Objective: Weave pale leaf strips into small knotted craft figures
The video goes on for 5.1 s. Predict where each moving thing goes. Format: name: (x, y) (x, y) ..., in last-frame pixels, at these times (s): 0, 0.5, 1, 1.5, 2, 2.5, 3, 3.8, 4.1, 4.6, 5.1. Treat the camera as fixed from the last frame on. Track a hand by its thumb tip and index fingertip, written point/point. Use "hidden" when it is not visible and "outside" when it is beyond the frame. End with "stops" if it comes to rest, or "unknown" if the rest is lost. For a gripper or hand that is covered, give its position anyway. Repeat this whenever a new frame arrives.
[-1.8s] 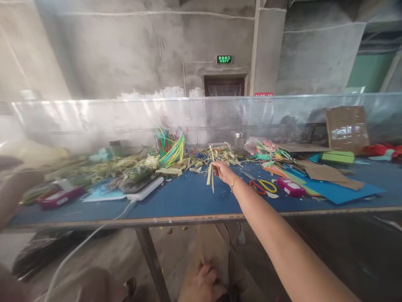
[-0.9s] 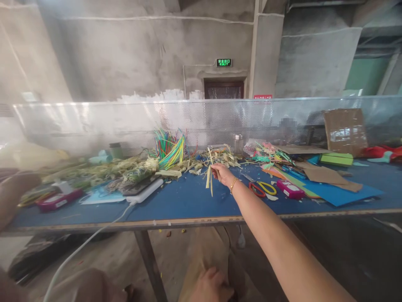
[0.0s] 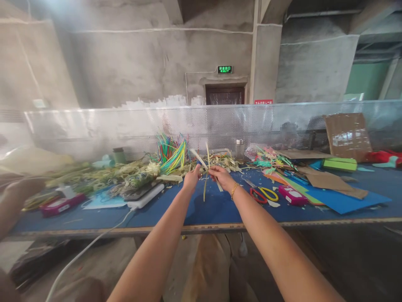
knotted pale leaf strips: (207, 170) (207, 171) (204, 173) (202, 174) (202, 173) (202, 170) (198, 170) (201, 172) (202, 172) (201, 173) (200, 175)
left hand: (202, 167)/(202, 178) (204, 174)/(205, 172) (206, 175)/(207, 174) (208, 175)/(204, 178) (206, 174)/(202, 177) (204, 172)/(206, 172) (205, 175)/(204, 182) (201, 172)/(200, 169) (203, 174)/(201, 170) (201, 175)/(202, 175) (199, 176)/(200, 178)
right hand: (208, 172)/(209, 171) (209, 172)/(209, 171) (207, 175)/(209, 174) (206, 176)/(208, 173) (207, 176)/(210, 174) (205, 169)/(203, 169) (201, 170)/(201, 172) (199, 178)/(204, 183) (202, 177)/(204, 182) (203, 180)/(205, 183) (202, 182)/(204, 185)

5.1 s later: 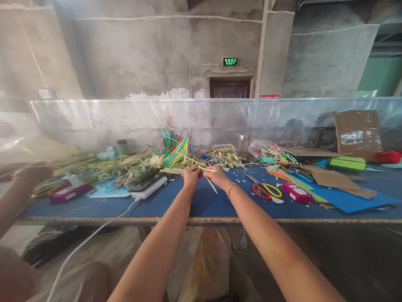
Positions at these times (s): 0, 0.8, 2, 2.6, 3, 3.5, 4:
left hand: (202, 169)/(203, 171) (206, 166)/(206, 167) (210, 171)/(207, 176) (211, 171)/(208, 173) (211, 171)/(208, 176) (214, 175)/(212, 174) (213, 170)/(210, 175)
right hand: (205, 175)/(207, 178) (208, 167)/(209, 171) (210, 174)/(210, 177) (210, 172)/(211, 175) (211, 173)/(213, 175) (210, 169)/(210, 169) (211, 168)/(212, 170)

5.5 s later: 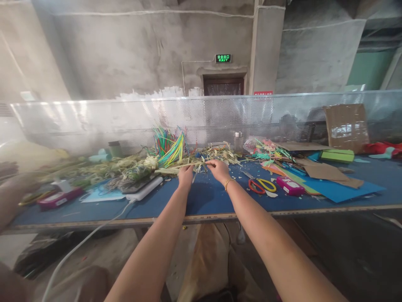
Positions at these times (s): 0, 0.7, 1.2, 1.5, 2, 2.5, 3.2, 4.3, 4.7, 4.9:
left hand: (195, 165)/(197, 165) (206, 170)/(205, 168) (204, 169)/(204, 171) (207, 171)/(206, 169) (205, 169)/(203, 168) (202, 165)/(203, 167) (200, 164)/(200, 164) (206, 166)/(204, 167) stops

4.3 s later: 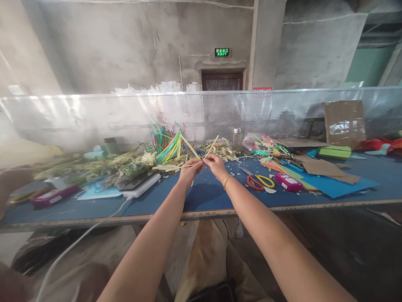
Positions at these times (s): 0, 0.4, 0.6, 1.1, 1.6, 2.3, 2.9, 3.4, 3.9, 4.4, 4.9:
left hand: (204, 162)/(202, 163) (205, 164)/(201, 166) (204, 163)/(202, 164) (202, 163)/(199, 156) (202, 162)/(200, 157) (199, 162)/(197, 159) (198, 163)/(197, 161) (198, 160)/(198, 163) (200, 161)/(201, 163) (195, 161)/(194, 162) (196, 164)/(196, 168)
right hand: (204, 159)/(205, 162) (205, 160)/(206, 162) (205, 158)/(207, 161) (202, 160)/(203, 162) (199, 168)/(200, 171) (196, 171)/(198, 176) (200, 167)/(200, 165) (202, 162)/(201, 165) (201, 163)/(202, 169) (201, 163)/(201, 163) (200, 162)/(199, 164)

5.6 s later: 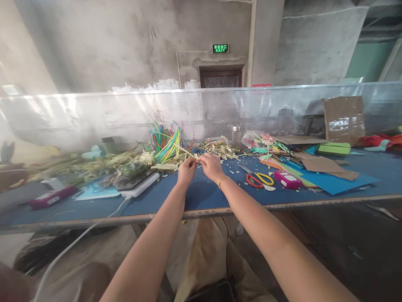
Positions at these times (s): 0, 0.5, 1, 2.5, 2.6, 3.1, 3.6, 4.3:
knotted pale leaf strips: (196, 159) (195, 159) (195, 159) (205, 177) (205, 177) (204, 177) (206, 176) (201, 175)
left hand: (197, 164)/(198, 165) (197, 158)/(198, 165) (195, 160)/(196, 166) (205, 179)/(206, 179) (205, 179)/(206, 179) (203, 178)/(202, 181) (209, 178)/(206, 178) (201, 175)/(199, 177)
right hand: (200, 161)/(197, 163) (198, 162)/(197, 164) (197, 163)/(196, 165) (209, 182)/(207, 184) (209, 181)/(208, 183) (210, 180)/(207, 181) (210, 179)/(208, 182) (206, 179)/(206, 181)

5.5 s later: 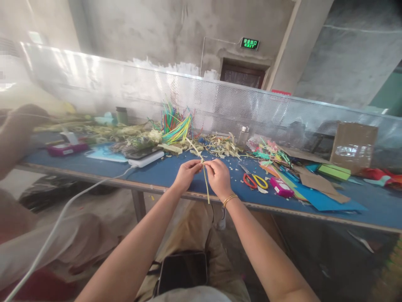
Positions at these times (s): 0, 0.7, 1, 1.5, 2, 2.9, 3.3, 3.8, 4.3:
left hand: (204, 165)/(205, 165) (206, 167)/(207, 168) (205, 167)/(206, 168) (204, 166)/(203, 167) (205, 166)/(204, 167) (205, 166)/(202, 169) (204, 164)/(200, 170) (207, 169)/(204, 174) (208, 170)/(208, 172)
right hand: (208, 166)/(203, 166) (208, 167)/(205, 167) (208, 169)/(204, 170) (203, 171)/(202, 169) (206, 167)/(205, 168) (207, 167)/(210, 164) (209, 168)/(207, 167) (209, 172)/(204, 171) (210, 168)/(212, 170)

